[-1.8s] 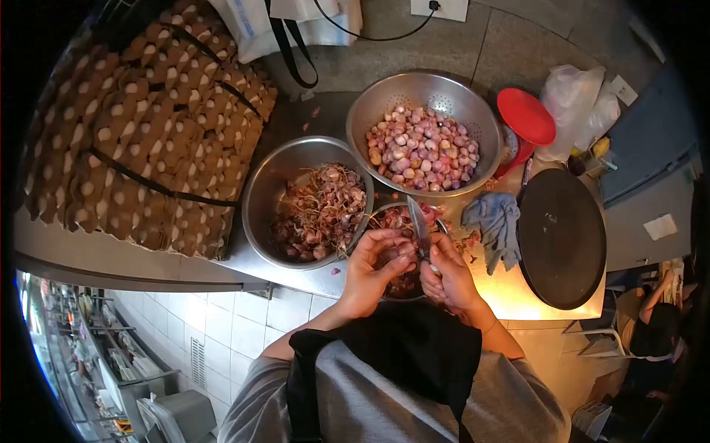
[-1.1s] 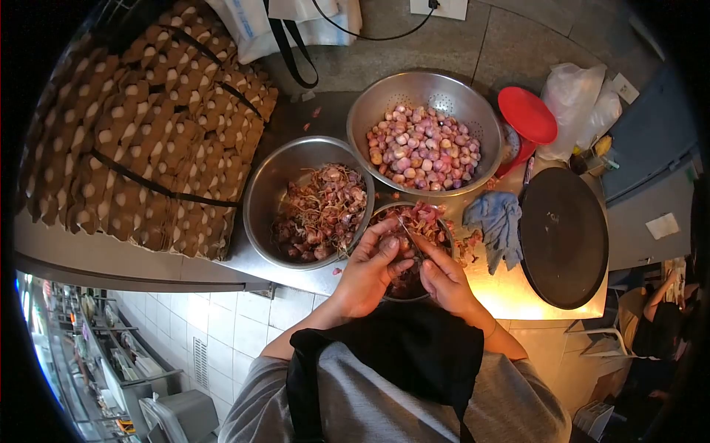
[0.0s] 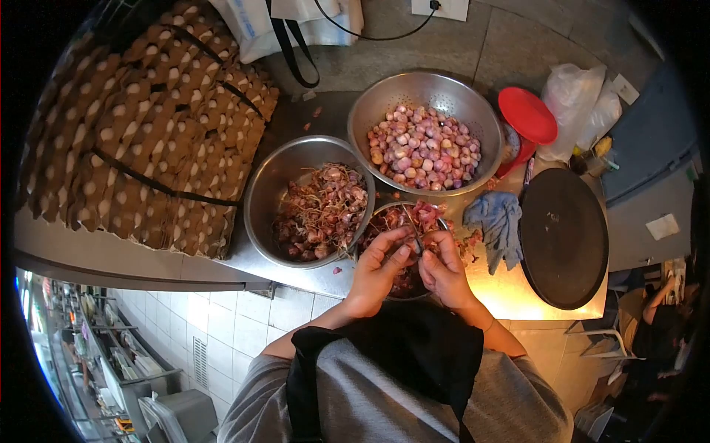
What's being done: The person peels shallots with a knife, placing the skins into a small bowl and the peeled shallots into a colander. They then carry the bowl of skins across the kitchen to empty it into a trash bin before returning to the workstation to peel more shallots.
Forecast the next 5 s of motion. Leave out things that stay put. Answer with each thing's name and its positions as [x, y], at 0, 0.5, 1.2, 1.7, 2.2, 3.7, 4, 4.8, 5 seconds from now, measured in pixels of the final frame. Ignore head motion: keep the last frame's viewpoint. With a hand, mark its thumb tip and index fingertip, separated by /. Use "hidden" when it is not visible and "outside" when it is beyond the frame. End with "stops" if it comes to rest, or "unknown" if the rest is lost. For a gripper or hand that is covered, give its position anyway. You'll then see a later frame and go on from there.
small purple shallot: [409, 246] [405, 251] [398, 240] [399, 241] [398, 241] [395, 239] [400, 243] [398, 237] [398, 237]
left hand: [410, 253]/[407, 232] [404, 253]/[402, 230] [397, 248]/[389, 232] [401, 253]/[387, 233] [399, 251]/[386, 233] [398, 244]/[389, 234] [402, 252]/[395, 237] [391, 242]/[390, 233] [393, 242]/[391, 231]

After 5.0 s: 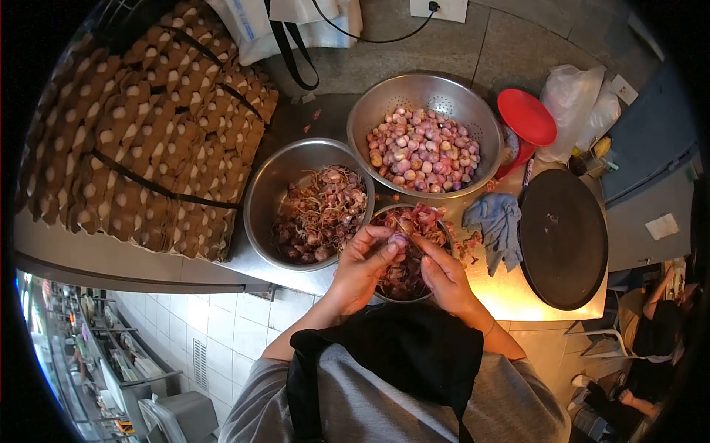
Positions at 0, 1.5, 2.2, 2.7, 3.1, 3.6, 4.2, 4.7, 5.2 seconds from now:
small paring knife: [413, 240] [425, 232] [422, 230] [408, 240] [419, 225] [418, 229] [414, 224] [399, 230] [401, 229]
small purple shallot: [397, 241] [396, 234] [402, 238] [399, 242] [401, 234] [402, 239] [401, 225] [389, 230] [392, 230]
left hand: [393, 246]/[390, 235] [388, 239]/[392, 225] [394, 245]/[397, 228] [394, 244]/[397, 229] [393, 241]/[398, 223] [390, 238]/[397, 224] [390, 225]/[398, 212] [388, 229]/[395, 216] [396, 233]/[392, 214]
right hand: [423, 260]/[414, 241] [430, 255]/[429, 225] [429, 256]/[425, 230] [420, 261]/[414, 236] [432, 251]/[426, 225] [428, 253]/[417, 228] [421, 247]/[414, 229] [415, 254]/[411, 224] [416, 253]/[412, 224]

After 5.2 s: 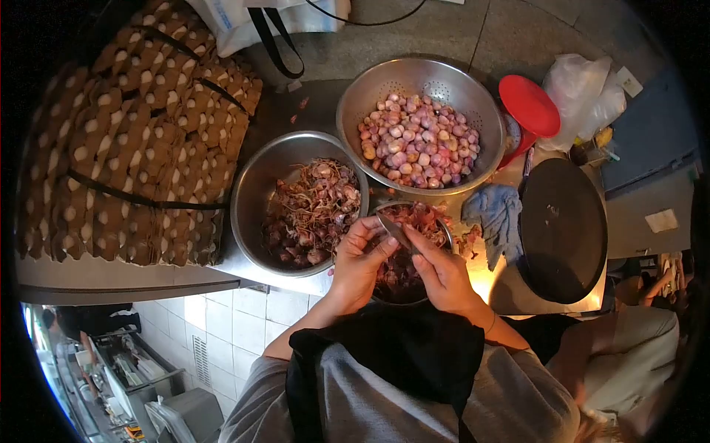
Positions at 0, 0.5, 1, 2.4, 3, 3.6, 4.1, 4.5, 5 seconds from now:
small paring knife: [399, 236] [414, 224] [394, 194] [431, 214] [384, 211] [412, 209] [402, 248] [417, 256] [424, 237]
plump pink shallot: hidden hidden hidden hidden [302, 197] [305, 186] [386, 242] [408, 254] [415, 257]
left hand: [394, 241]/[389, 219] [395, 241]/[389, 219] [293, 170]/[294, 159] [321, 209]/[321, 200] [306, 196]/[309, 195] [307, 194]/[310, 174] [378, 240]/[379, 221] [408, 255]/[404, 238] [410, 262]/[404, 238]
right hand: [416, 262]/[412, 229] [424, 242]/[420, 216] [398, 223]/[400, 191] [440, 245]/[434, 216] [397, 240]/[391, 214] [421, 238]/[416, 212] [418, 273]/[410, 241] [431, 279]/[429, 249] [438, 257]/[431, 257]

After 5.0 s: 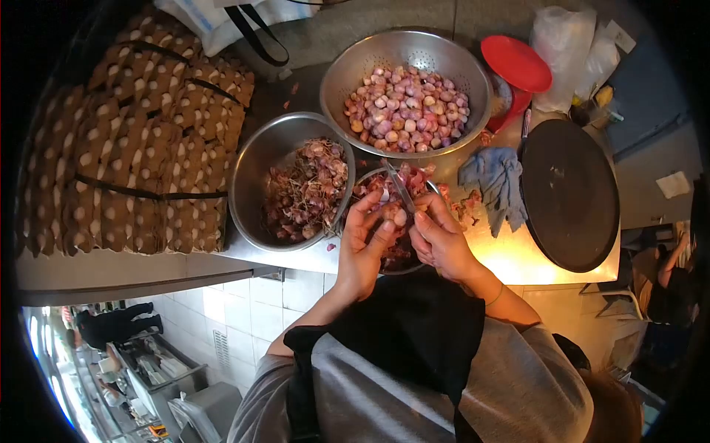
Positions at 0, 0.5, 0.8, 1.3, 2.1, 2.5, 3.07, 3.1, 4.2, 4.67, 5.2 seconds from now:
small paring knife: [404, 195] [412, 186] [397, 203] [386, 230] [375, 218] [395, 194] [388, 211] [389, 211] [400, 201] [388, 208] [385, 207]
plump pink shallot: [396, 216] [384, 225] [373, 217] [369, 220] [376, 230] [373, 230] [378, 217] [379, 217] [379, 209] stops
left hand: [391, 221]/[384, 198] [380, 227]/[378, 199] [358, 213]/[360, 192] [361, 222]/[358, 205] [381, 236]/[366, 213] [371, 240]/[365, 213] [384, 226]/[371, 209] [385, 226]/[372, 209] [380, 220]/[371, 196] stops
right hand: [420, 214]/[413, 216] [420, 202]/[416, 202] [410, 226]/[396, 200] [406, 252]/[398, 215] [396, 238]/[387, 224] [409, 210]/[402, 184] [409, 234]/[402, 204] [410, 235]/[403, 205] [416, 225]/[404, 193] [412, 231]/[397, 204] [408, 231]/[395, 205]

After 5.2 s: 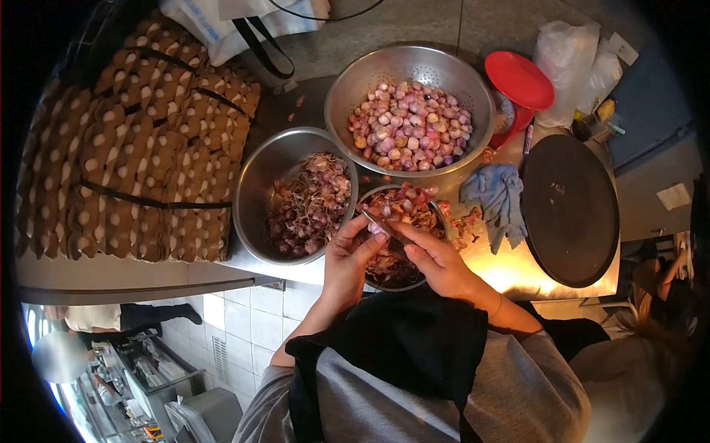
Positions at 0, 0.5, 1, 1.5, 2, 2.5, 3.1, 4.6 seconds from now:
small paring knife: [386, 227] [385, 225] [385, 224] [388, 225] [396, 216] [394, 215] [404, 210] [378, 229]
left hand: [381, 236]/[376, 212] [381, 237]/[375, 213] [383, 239]/[377, 213] [369, 230]/[372, 211] stops
right hand: [408, 251]/[396, 225] [408, 249]/[396, 223] [408, 246]/[395, 224] [409, 251]/[397, 225] [414, 244]/[405, 217] [412, 244]/[403, 219] [420, 234]/[406, 213] [405, 252]/[396, 221]

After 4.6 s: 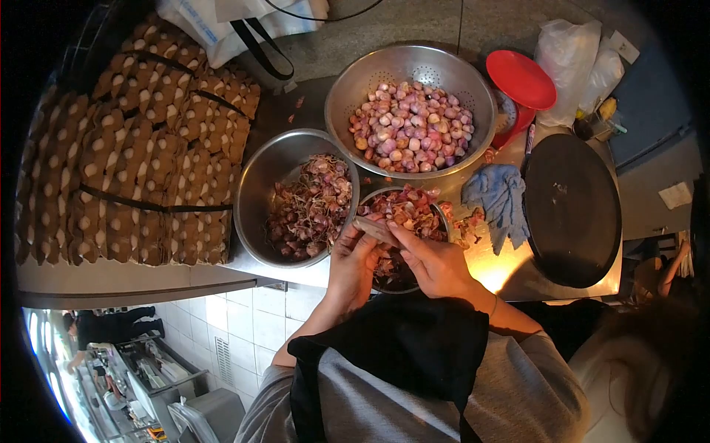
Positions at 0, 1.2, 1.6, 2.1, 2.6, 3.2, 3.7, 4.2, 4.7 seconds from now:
small paring knife: [379, 233] [393, 220] [399, 216] [405, 217] [408, 219] [392, 225] [391, 239] [397, 242] [386, 239]
shallot with dry stem: hidden hidden hidden hidden hidden [378, 228] [374, 234] [377, 236] [375, 243]
left hand: [370, 232]/[373, 216] [365, 232]/[373, 215] [369, 230]/[375, 218] [347, 136]/[340, 112] [317, 195]/[311, 183] [367, 230]/[363, 218] [373, 240]/[368, 224] [379, 239]/[371, 225] [387, 248]/[374, 239]
right hand: [407, 255]/[398, 225] [415, 246]/[402, 222] [419, 242]/[406, 220] [424, 246]/[410, 221] [423, 245]/[411, 224] [410, 251]/[398, 227] [413, 258]/[401, 227] stops

